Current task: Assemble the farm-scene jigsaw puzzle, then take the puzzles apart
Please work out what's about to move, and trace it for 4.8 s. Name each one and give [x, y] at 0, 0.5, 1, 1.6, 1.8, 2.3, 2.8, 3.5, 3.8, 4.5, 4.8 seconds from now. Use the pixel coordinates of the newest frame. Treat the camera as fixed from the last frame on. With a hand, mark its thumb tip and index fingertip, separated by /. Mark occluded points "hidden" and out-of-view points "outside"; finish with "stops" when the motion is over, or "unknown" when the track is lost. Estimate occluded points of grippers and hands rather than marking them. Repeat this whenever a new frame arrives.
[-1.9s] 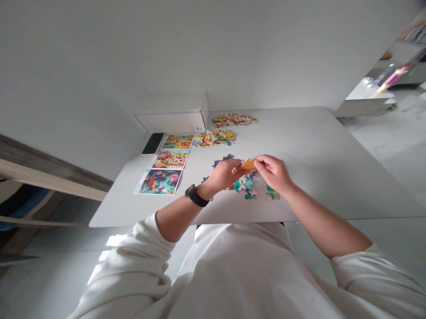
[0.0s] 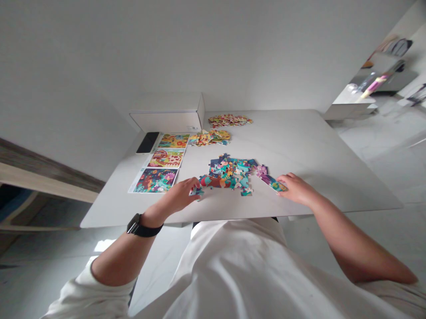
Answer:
purple and green puzzle strip: [270, 180] [270, 182] [265, 173] [269, 177] [270, 180] [250, 159] [250, 170] hidden hidden hidden hidden
red-brown puzzle section: [212, 182] hidden hidden [217, 182] [223, 184] [221, 184] [218, 184] [215, 182] [215, 182] [219, 186] [221, 184]
left hand: [199, 194]/[199, 188] [257, 180]/[262, 172] [243, 166]/[245, 162] [217, 187]/[217, 180] [220, 189]/[222, 184] [215, 190]/[224, 188] [214, 190]/[218, 182] [214, 189]/[213, 179] [214, 188]/[214, 179] [215, 193]/[217, 185] [214, 184]/[216, 182]
right hand: [278, 192]/[276, 183] [280, 189]/[276, 185] [263, 170]/[262, 164] [270, 186]/[268, 175] [269, 185]/[266, 178] [251, 161]/[247, 157] [249, 168]/[243, 164] [242, 164]/[241, 164] [232, 182]/[230, 177] [223, 193]/[222, 188] [224, 179]/[221, 180]

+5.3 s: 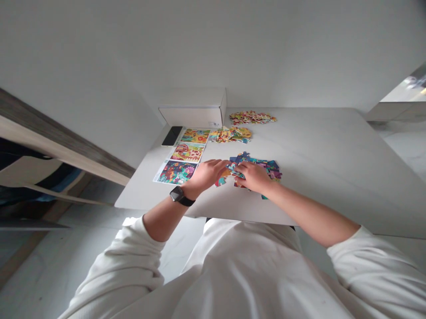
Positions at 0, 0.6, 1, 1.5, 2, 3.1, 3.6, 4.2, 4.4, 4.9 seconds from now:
left hand: [225, 168]/[229, 166] [230, 182]/[230, 176] [239, 185]/[243, 183] [240, 180]/[244, 175] [233, 164]/[233, 162] [244, 182]/[246, 180] [250, 191]/[253, 184] [251, 176]/[254, 171] [256, 178]/[257, 169] [243, 186]/[247, 181]
right hand: [235, 178]/[234, 172] [246, 172]/[241, 169] [250, 189]/[248, 181] [249, 175]/[249, 177] [241, 176]/[239, 175] [261, 178]/[256, 176] [263, 190]/[262, 183] [270, 163]/[265, 165] [275, 154]/[269, 156] [258, 185]/[255, 181]

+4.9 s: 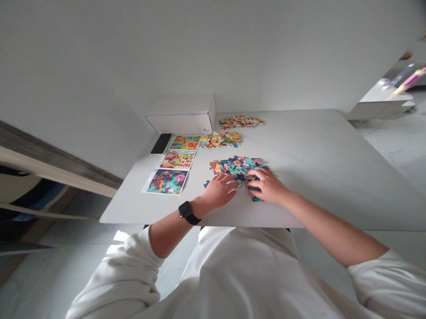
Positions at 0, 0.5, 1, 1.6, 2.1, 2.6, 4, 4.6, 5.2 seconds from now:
pile of blue and teal puzzle pieces: [241, 171] [241, 171] [241, 171] [244, 176] [244, 179] [250, 172] [271, 137] [269, 136] [267, 137]
left hand: [235, 191]/[239, 186] [237, 197]/[239, 191] [231, 170]/[232, 161] [230, 190]/[234, 178] [228, 194]/[237, 179] [243, 190]/[242, 162] [266, 155]/[269, 135] [264, 146]/[267, 129] [243, 154]/[246, 153]
right hand: [250, 189]/[247, 185] [253, 181]/[249, 174] [263, 158]/[259, 161] [250, 172]/[245, 167] [233, 168]/[230, 164] [256, 195]/[255, 168] [271, 154]/[269, 139] [269, 148]/[268, 135] [255, 156]/[252, 151]

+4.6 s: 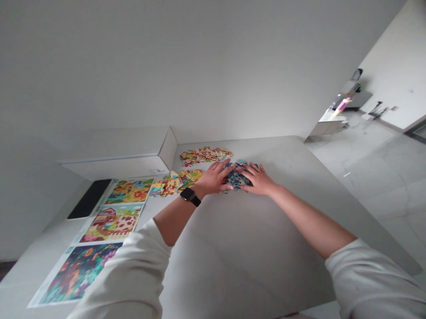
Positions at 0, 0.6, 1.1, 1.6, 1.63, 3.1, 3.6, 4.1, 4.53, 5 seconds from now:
left hand: [234, 189]/[235, 168] [208, 206]/[212, 203] [210, 212]/[216, 210] [212, 216]/[216, 216] [212, 216]/[216, 216] [211, 215]/[208, 214] [210, 221]/[212, 217] [212, 225]/[213, 214] stops
right hand: [241, 186]/[237, 170] [225, 203]/[220, 197] [254, 184]/[250, 177] [247, 186]/[248, 177] [247, 186]/[248, 177] [217, 219]/[211, 216] [216, 218]/[218, 215] [216, 215]/[219, 213] [216, 221]/[219, 214] [217, 220]/[221, 213]

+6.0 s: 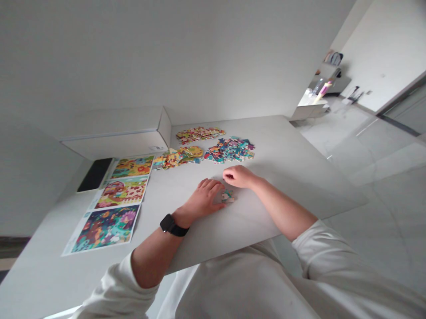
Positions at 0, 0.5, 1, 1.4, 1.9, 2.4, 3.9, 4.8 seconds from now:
purple and teal puzzle piece: hidden hidden hidden [241, 162] [229, 170] [216, 178] [219, 190] [219, 200]
left hand: [226, 205]/[226, 191] [226, 199]/[228, 198] [221, 189]/[224, 184] [216, 185]/[220, 179] [213, 181]/[213, 172] [215, 181]/[209, 176] [219, 195]/[223, 186] [221, 206]/[224, 198]
right hand: [226, 178]/[225, 182] [226, 174]/[225, 178] [242, 164]/[239, 162] [240, 165]/[241, 159] [228, 172]/[225, 159] [217, 177]/[216, 165] [219, 175]/[224, 179] [220, 177]/[223, 179]

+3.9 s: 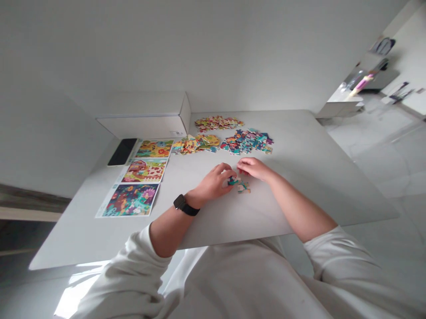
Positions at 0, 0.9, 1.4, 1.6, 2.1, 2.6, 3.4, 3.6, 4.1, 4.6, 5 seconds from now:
purple and teal puzzle piece: [233, 180] [232, 190] hidden hidden hidden [228, 181] stops
teal and orange puzzle piece: hidden hidden hidden hidden hidden [268, 150] [232, 163] [230, 163] [232, 165] [230, 167] [234, 169]
left hand: [232, 186]/[237, 177] [233, 196]/[237, 189] [238, 194]/[243, 192] [236, 190]/[242, 189] [234, 186]/[239, 185] [232, 178]/[236, 172] [230, 168]/[223, 164] [229, 167]/[222, 162] [229, 168]/[224, 162] stops
right hand: [234, 166]/[238, 171] [235, 167]/[238, 170] [234, 167]/[237, 170] [234, 167]/[237, 169] [266, 148]/[263, 145] [265, 156]/[269, 152] [233, 166]/[237, 162] [232, 166]/[234, 163] [233, 164]/[235, 163] [235, 171]/[230, 165] [240, 174]/[232, 169]

